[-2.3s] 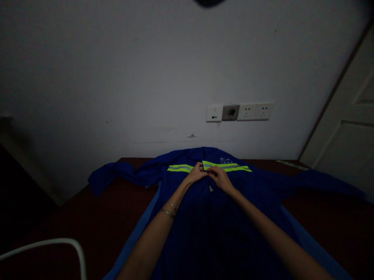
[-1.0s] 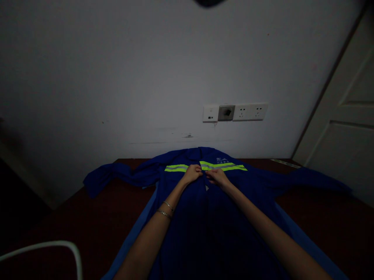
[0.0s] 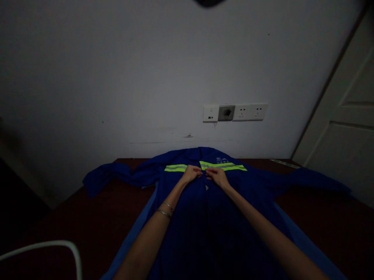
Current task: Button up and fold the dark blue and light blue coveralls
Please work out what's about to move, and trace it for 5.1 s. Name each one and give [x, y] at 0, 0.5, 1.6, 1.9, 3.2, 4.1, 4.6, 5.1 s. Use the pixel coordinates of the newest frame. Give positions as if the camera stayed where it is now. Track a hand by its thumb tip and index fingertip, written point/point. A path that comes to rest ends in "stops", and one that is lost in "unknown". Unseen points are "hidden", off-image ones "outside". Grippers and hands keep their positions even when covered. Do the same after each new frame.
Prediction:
dark blue coverall with reflective stripes: [207, 204] [208, 204] [207, 204] [207, 203] [207, 204] [207, 208] [208, 214] [208, 215]
left hand: [203, 174]/[203, 173] [204, 170]/[205, 172] [205, 167]/[201, 172] [206, 168]/[203, 172] [203, 172]/[202, 176] [200, 190]/[194, 175] [206, 211]/[205, 193] [207, 215]/[207, 196]
right hand: [206, 172]/[206, 171] [205, 173]/[204, 170] [206, 174]/[205, 174] [207, 175]/[206, 175] [209, 177]/[205, 176] [213, 189]/[214, 177] [205, 224]/[212, 220] [215, 235]/[216, 238]

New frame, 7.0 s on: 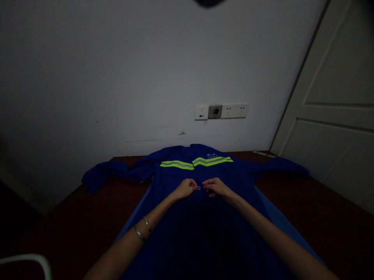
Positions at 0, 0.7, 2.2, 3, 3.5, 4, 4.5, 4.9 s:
left hand: [195, 189]/[198, 189] [196, 189]/[200, 190] [198, 188]/[198, 188] [196, 188]/[198, 187] [197, 188]/[198, 186] [201, 181]/[198, 186] [200, 182]/[195, 184] [198, 184]/[194, 182]

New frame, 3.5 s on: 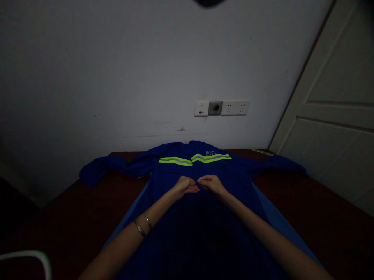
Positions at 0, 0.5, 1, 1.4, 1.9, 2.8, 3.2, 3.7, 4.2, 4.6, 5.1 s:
left hand: [195, 184]/[196, 183] [200, 178]/[196, 182] [198, 179]/[193, 180] [196, 180]/[192, 178] [196, 182]/[192, 175] [197, 179]/[192, 175] [195, 179]/[191, 175] [195, 182]/[191, 175] [197, 187]/[193, 173] [198, 186]/[195, 171] [193, 191]/[196, 179]
right hand: [198, 182]/[199, 181] [198, 184]/[197, 182] [197, 186]/[200, 181] [196, 186]/[200, 181] [197, 182]/[198, 183] [199, 184]/[198, 186] [199, 182]/[198, 184] [199, 181]/[199, 183] [197, 180]/[200, 185] [198, 179]/[202, 185] [206, 197]/[210, 200]

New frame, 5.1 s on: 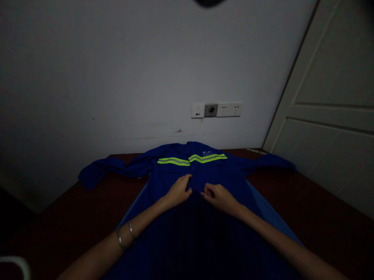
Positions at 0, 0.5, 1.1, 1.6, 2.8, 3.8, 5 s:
dark blue coverall with reflective stripes: [197, 195] [199, 202] [200, 207] [201, 208] [201, 207] [201, 203] [200, 203]
left hand: [190, 190]/[194, 178] [193, 237]/[196, 210] [191, 244]/[200, 219] [196, 246]/[202, 222] [199, 213]/[203, 212] [200, 207]/[203, 205] [199, 208]/[203, 208]
right hand: [203, 194]/[207, 197] [219, 241]/[210, 235] outside/[210, 244] outside/[209, 256] [207, 213]/[203, 208] [205, 202]/[203, 202] [207, 211]/[208, 207]

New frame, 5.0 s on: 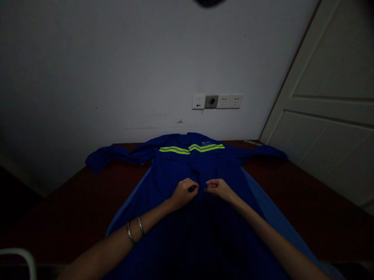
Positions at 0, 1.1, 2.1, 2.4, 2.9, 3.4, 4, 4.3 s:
left hand: [197, 188]/[201, 188] [197, 188]/[200, 189] [199, 187]/[195, 180] [197, 186]/[194, 180] stops
right hand: [204, 190]/[205, 187] [204, 184]/[199, 189] [203, 189]/[197, 187] [203, 189]/[197, 187] [203, 189]/[198, 186] [203, 188]/[201, 188] [204, 192]/[199, 190] [205, 193]/[199, 192]

